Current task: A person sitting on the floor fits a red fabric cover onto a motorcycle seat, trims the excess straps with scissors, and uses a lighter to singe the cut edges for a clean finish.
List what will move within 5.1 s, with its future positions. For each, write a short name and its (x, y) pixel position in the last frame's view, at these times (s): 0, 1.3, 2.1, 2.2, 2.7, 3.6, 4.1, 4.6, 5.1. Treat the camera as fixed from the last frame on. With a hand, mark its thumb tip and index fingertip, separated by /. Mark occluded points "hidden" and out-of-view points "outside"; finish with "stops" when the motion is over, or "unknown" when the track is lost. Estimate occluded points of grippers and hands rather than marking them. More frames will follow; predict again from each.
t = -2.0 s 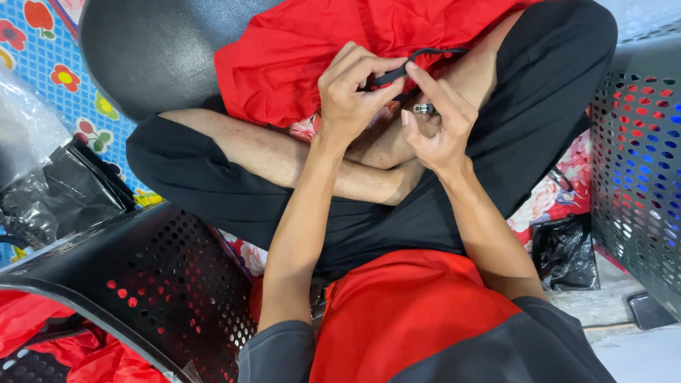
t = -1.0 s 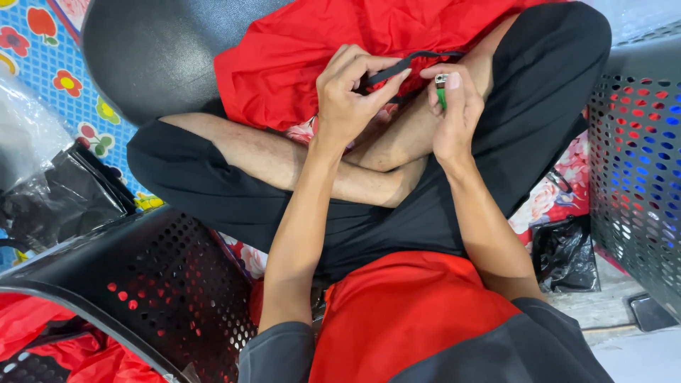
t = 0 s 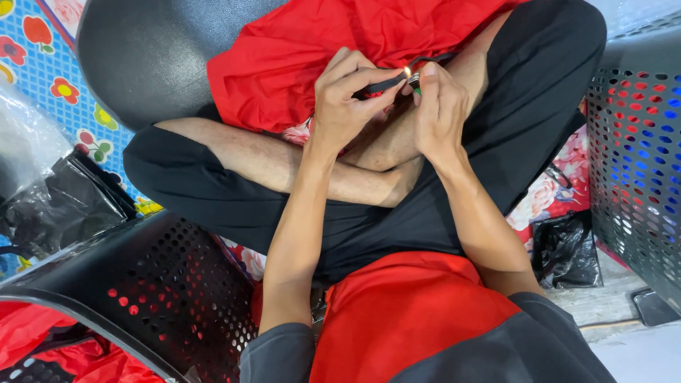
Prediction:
red fabric seat cover with black straps: (330, 45) (362, 26) stops
green lighter: (417, 85) (444, 96) (455, 99) (455, 98) (471, 95) (457, 80) stops
left hand: (398, 87)/(400, 72) (400, 91)/(403, 74) (398, 77)/(396, 87) (396, 76)/(391, 92) (399, 74)/(392, 92) (408, 76)/(410, 74) (399, 71)/(404, 70) (394, 67)/(399, 70) (392, 67)/(397, 64)
right hand: (432, 68)/(411, 89) (408, 84)/(414, 60) (422, 70)/(427, 60) (422, 71)/(427, 61) (436, 71)/(443, 63) (424, 64)/(422, 64) (420, 66)/(421, 66) (414, 66)/(417, 67) (414, 65)/(417, 66)

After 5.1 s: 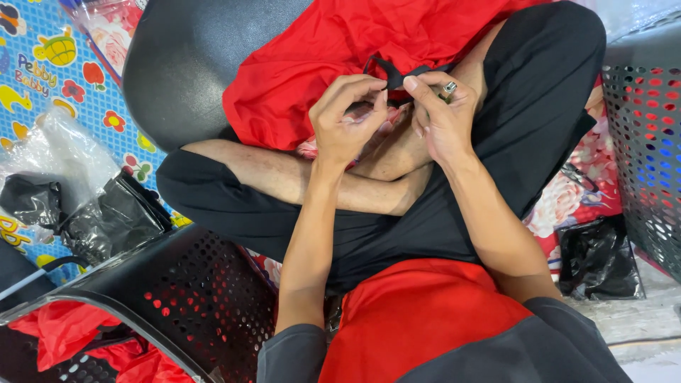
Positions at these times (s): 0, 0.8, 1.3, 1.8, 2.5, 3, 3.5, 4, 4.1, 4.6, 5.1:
red fabric seat cover with black straps: (356, 53) (355, 52) (352, 52) (352, 56) (356, 53) (357, 51) (344, 50) (339, 54) stops
green lighter: (447, 91) (443, 93) (499, 102) (568, 187) (549, 206) stops
small black scissors (thread snips): (580, 177) (580, 177) (580, 177) (577, 177) (575, 177) (587, 161) (409, 113) stops
left hand: (381, 87)/(383, 85) (379, 89)/(382, 86) (378, 95)/(376, 85) (377, 97)/(377, 88) (378, 101)/(379, 88) (382, 96)/(380, 87) (386, 100)/(381, 90) stops
right hand: (411, 82)/(414, 82) (408, 83)/(412, 82) (481, 100)/(505, 76) (563, 188)/(570, 179) (568, 182)/(581, 164) (570, 162)/(598, 147) (405, 117)/(413, 94) (403, 109)/(410, 87) stops

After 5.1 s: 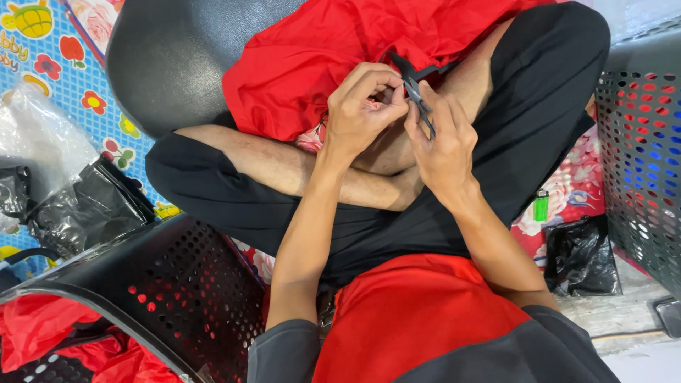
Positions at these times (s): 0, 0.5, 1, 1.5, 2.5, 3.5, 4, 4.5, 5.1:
small black scissors (thread snips): (419, 104) (419, 102) (418, 104) (419, 105) (421, 112) (417, 101) (417, 101) (432, 102) (455, 102)
left hand: (400, 93)/(396, 85) (399, 94)/(395, 85) (399, 94)/(397, 86) (400, 94)/(396, 86) (396, 99)/(388, 88) (399, 94)/(381, 96) stops
right hand: (414, 105)/(424, 82) (418, 103)/(422, 83) (419, 103)/(422, 84) (420, 104)/(419, 93) (409, 112)/(417, 89) (411, 102)/(415, 83) (412, 101)/(415, 83) (420, 99)/(431, 80) (433, 93)/(449, 106)

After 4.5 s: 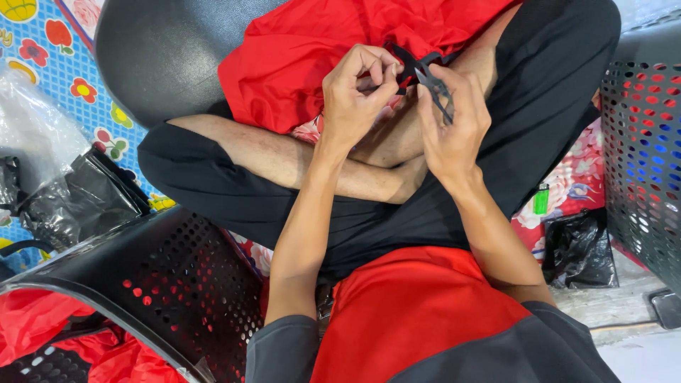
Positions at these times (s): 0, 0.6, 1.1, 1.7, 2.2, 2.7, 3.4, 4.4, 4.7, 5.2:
red fabric seat cover with black straps: (343, 39) (353, 40) (355, 50) (348, 47) (347, 43) (345, 41) (350, 42) (328, 40) (338, 42) (334, 47)
small black scissors (thread snips): (435, 90) (458, 91) (465, 78) (483, 71) (486, 67) (481, 76) (490, 61) (487, 62) (483, 66) (619, 150)
left hand: (395, 76)/(377, 83) (393, 89)/(381, 84) (364, 140)/(368, 133) (405, 115)/(401, 102) (397, 88)/(392, 68) (391, 84)/(387, 71) (393, 115)/(395, 109) (404, 76)/(375, 29) (394, 67)/(388, 58) (393, 73)/(385, 53)
right hand: (422, 88)/(434, 68) (434, 81)/(451, 95) (425, 84)/(448, 87) (428, 83)/(463, 95) (420, 74)/(465, 88) (414, 74)/(461, 93) (431, 68)/(467, 84) (430, 76)/(465, 85) (433, 78)/(468, 90) (616, 134)/(612, 131)

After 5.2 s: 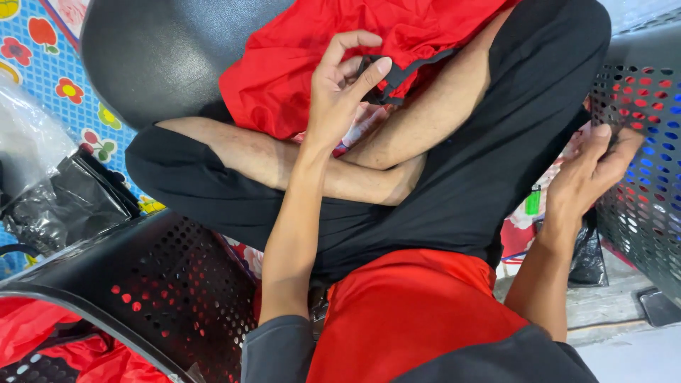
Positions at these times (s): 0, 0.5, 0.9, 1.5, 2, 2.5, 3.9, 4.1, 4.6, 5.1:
red fabric seat cover with black straps: (325, 45) (349, 41) (327, 44) (324, 47) (314, 49) (319, 45) (365, 24) (366, 26) (341, 43) (346, 43)
green lighter: (533, 200) (533, 200) (533, 200) (533, 200) (533, 200) (533, 200) (541, 187) (539, 195) (585, 176) (431, 118)
small black scissors (thread snips): (609, 147) (449, 146) (409, 124) (459, 109) (415, 123) (439, 103) (559, 175) stops
left hand: (385, 71)/(376, 51) (395, 85)/(396, 71) (391, 83)/(391, 65) (390, 81)/(389, 62) (381, 71)/(378, 54) (386, 75)/(385, 59) (385, 89)/(375, 46) (387, 88)/(376, 47) (399, 101)/(399, 63) (405, 103)/(410, 64)
right hand: (606, 131)/(602, 128) (423, 115)/(434, 100) (401, 84)/(409, 80) (431, 93)/(423, 88) (379, 130)/(383, 119) (400, 93)/(402, 92) (516, 198)/(529, 188) (530, 193)/(542, 183) (570, 170)/(597, 169) (437, 98)/(417, 112)

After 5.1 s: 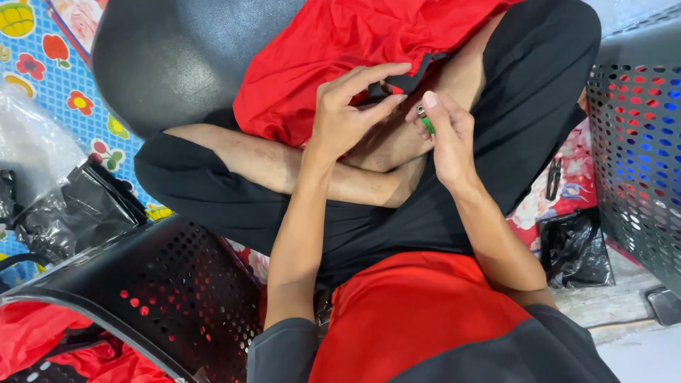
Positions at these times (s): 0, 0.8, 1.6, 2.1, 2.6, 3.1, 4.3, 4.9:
red fabric seat cover with black straps: (340, 48) (343, 54) (341, 53) (342, 49) (348, 19) (336, 16) (310, 5) (291, 10)
green lighter: (427, 120) (419, 106) (436, 100) (446, 96) (428, 55) (429, 42) (421, 35) outside
left hand: (400, 105)/(403, 68) (400, 109)/(404, 67) (397, 110)/(400, 61) (396, 114)/(388, 51) (383, 98)/(375, 96) (388, 98)/(368, 93) (252, 80)/(233, 73) (248, 49)/(207, 43)
right hand: (431, 100)/(413, 115) (433, 86)/(407, 101) (421, 94)/(422, 98) (424, 76)/(432, 79) (401, 23)/(407, 22) (412, 2)/(427, 7) outside outside

